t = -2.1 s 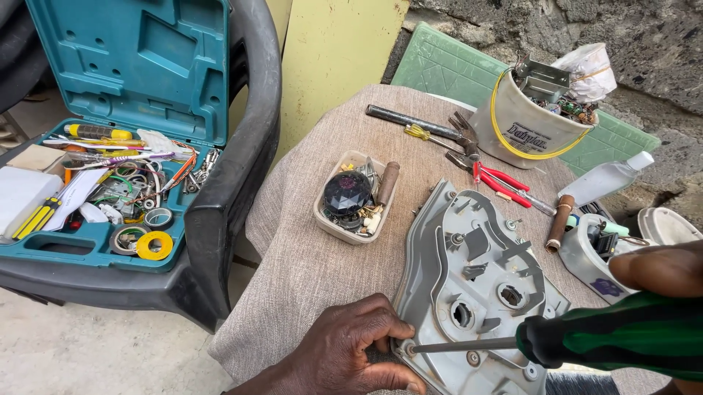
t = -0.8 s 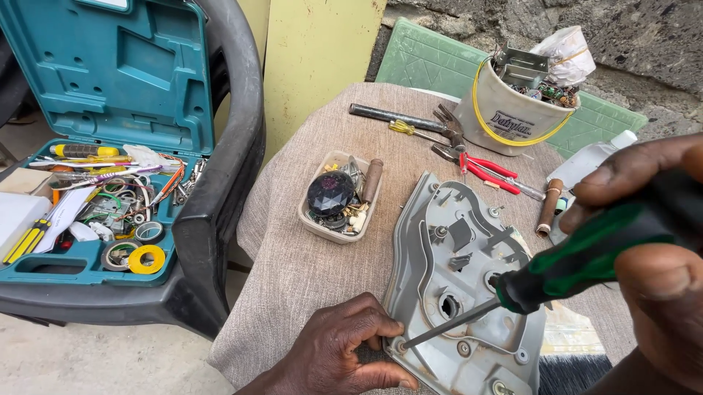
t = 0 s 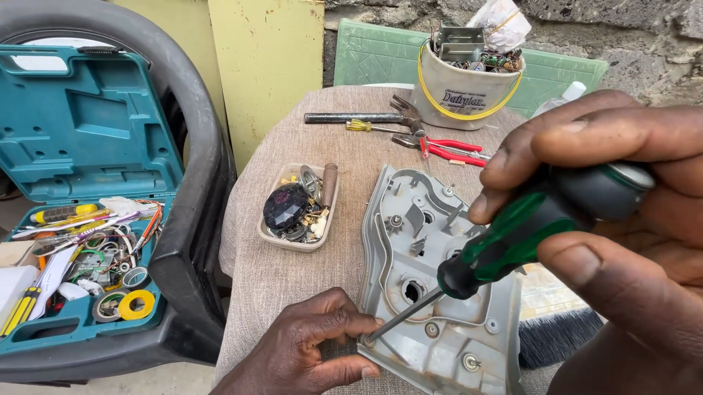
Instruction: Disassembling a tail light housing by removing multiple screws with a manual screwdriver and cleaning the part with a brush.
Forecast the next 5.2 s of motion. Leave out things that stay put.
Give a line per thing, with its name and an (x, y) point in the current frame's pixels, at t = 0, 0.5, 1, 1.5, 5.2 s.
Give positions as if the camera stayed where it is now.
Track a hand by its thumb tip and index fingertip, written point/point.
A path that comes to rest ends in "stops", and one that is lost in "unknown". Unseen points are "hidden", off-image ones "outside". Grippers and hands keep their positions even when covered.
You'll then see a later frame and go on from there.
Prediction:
green and black screwdriver: (541, 271) (576, 261) (609, 253) (664, 208) hidden
gray tail light housing: (437, 280) (441, 284) (449, 286) (449, 286) (468, 328)
left hand: (373, 372)/(382, 324) (353, 341)/(383, 355) (378, 349)/(378, 357) (354, 350)/(347, 343) (466, 329)/(449, 326)

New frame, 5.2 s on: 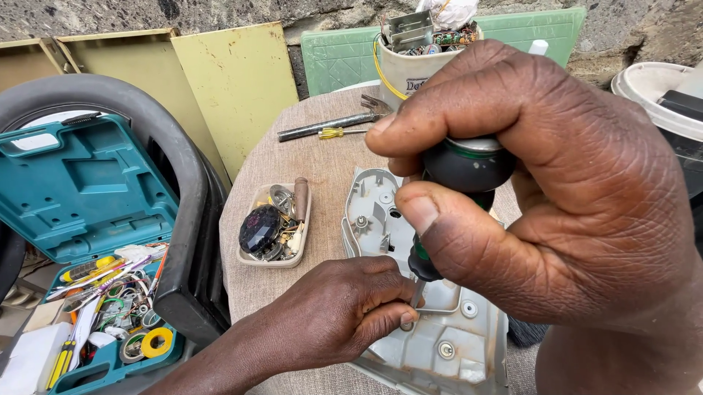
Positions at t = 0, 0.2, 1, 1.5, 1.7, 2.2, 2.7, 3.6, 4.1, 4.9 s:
green and black screwdriver: hidden hidden (409, 174) (632, 150) (680, 143) (670, 133) (651, 133) (642, 145) (507, 234) (562, 177)
gray tail light housing: (434, 313) (436, 312) (428, 277) (428, 277) (428, 277) (428, 277) (428, 277) (435, 277) (421, 275) (444, 194)
left hand: (416, 315)/(407, 315) (417, 319)/(388, 318) (435, 297)/(384, 308) (398, 333)/(392, 336) (395, 327)/(389, 330) (396, 341)/(395, 320) (385, 336)/(378, 337) (404, 356)/(396, 305) (358, 335)/(327, 291) (366, 264)/(359, 236)

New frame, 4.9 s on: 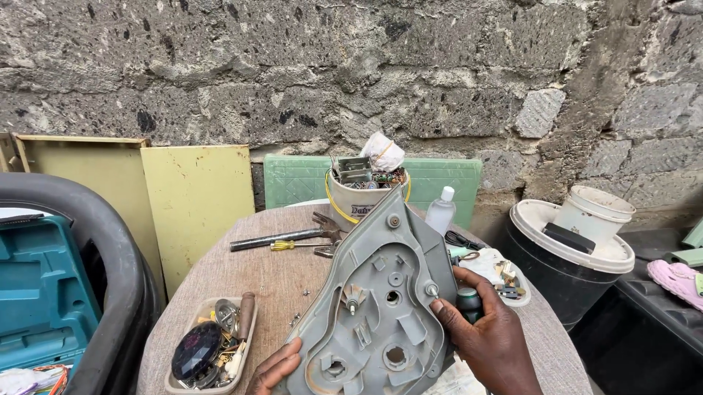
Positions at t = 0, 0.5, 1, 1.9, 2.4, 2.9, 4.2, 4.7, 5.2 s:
green and black screwdriver: (468, 302) (463, 334) (529, 335) outside outside (559, 351) (449, 390) outside (490, 387)
gray tail light housing: (379, 313) (357, 359) (415, 319) (371, 363) (365, 334) (351, 323) (333, 316) (325, 319) (327, 321)
left hand: (304, 389)/(299, 356) (251, 361)/(289, 322) (290, 338)/(296, 288) (307, 270)/(342, 262) (352, 252)/(366, 253) outside/(454, 392) outside outside outside
right hand: (436, 302)/(450, 273) (443, 335)/(454, 310) (497, 333)/(508, 324) unknown

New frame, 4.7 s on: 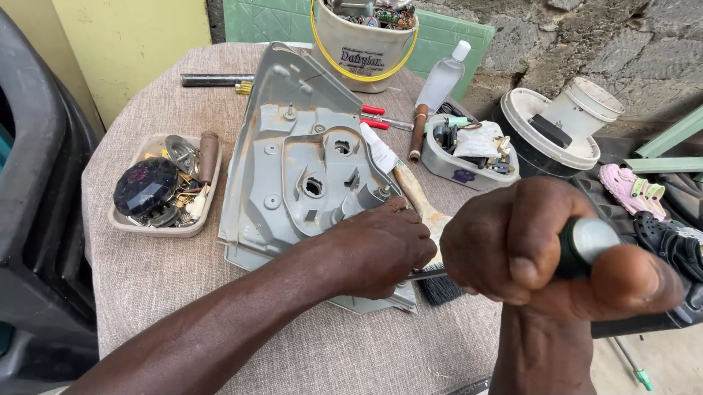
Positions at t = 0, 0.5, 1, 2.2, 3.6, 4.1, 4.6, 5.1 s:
green and black screwdriver: (560, 250) (588, 246) (575, 226) (500, 207) (450, 246) (269, 212) (197, 132) (219, 143)
gray tail light housing: (308, 176) (308, 177) (308, 179) (309, 183) (310, 185) (320, 188) stops
small metal screw: (502, 262) (502, 262) hidden hidden hidden (429, 240) (345, 130) hidden
left hand: (394, 267)/(406, 276) (386, 279)/(405, 276) (420, 297)/(435, 276) (453, 280)/(433, 258) (437, 266)/(413, 260) (400, 226)/(404, 220) (304, 146)/(315, 148) (298, 162)/(314, 160)
right hand: (612, 243)/(519, 252) (697, 179)/(560, 193) (677, 132)/(560, 178) (530, 176)/(542, 116) (404, 291)/(414, 292) (432, 242)/(432, 236) (354, 131)/(356, 132) (369, 141)/(365, 139)

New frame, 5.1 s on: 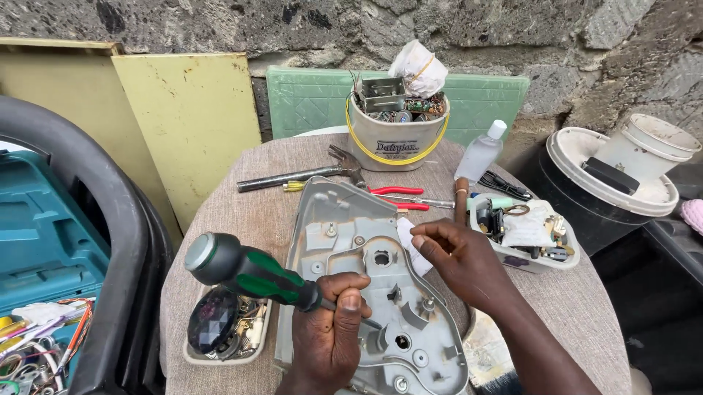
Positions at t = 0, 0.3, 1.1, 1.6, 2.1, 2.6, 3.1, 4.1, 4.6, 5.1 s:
green and black screwdriver: (280, 285) (160, 267) (282, 177) (281, 242) (288, 250) (297, 260) (309, 273) stops
gray tail light housing: (373, 291) (371, 293) (364, 285) (362, 293) (367, 295) (385, 311) (392, 334) (398, 297) stops
left hand: (351, 298)/(365, 284) (267, 273)/(287, 254) (280, 198)/(277, 205) (285, 203)/(291, 204) (320, 179)/(328, 188) (313, 214)/(324, 181) outside (348, 371)/(331, 344) (337, 365)/(321, 339) (391, 394)/(365, 354)
right hand: (416, 243)/(411, 238) (401, 310)/(405, 272) (409, 312)/(406, 286) (407, 312)/(405, 285) (408, 318)/(401, 300) (426, 320)/(417, 303) (512, 369)/(512, 351) (536, 391)/(554, 350) (513, 386)/(546, 353) (505, 384)/(540, 367)

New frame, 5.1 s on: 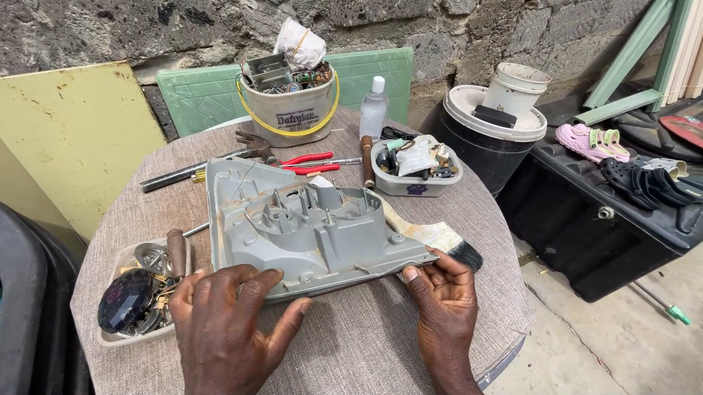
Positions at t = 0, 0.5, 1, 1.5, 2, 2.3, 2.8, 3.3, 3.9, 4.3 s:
gray tail light housing: (308, 230) (303, 230) (305, 229) (303, 254) (291, 269) (295, 272) (312, 268) (304, 262) (296, 269) (296, 269)
left hand: (309, 301)/(278, 274) (354, 285)/(328, 282) (354, 288)/(325, 289) (335, 347)/(318, 325) (280, 350)/(235, 304) (338, 360)/(285, 303) (296, 339)/(282, 301) (285, 325)/(255, 323) (229, 355)/(205, 344) (226, 351)/(205, 343)
right hand: (409, 273)/(434, 252) (417, 276)/(428, 262) (419, 284)/(430, 271) (430, 273)/(392, 264) (377, 321)/(386, 287) (360, 330)/(373, 295) (357, 291)/(325, 301) (344, 307)/(326, 324) (388, 261)/(382, 235) (387, 264)/(387, 239)

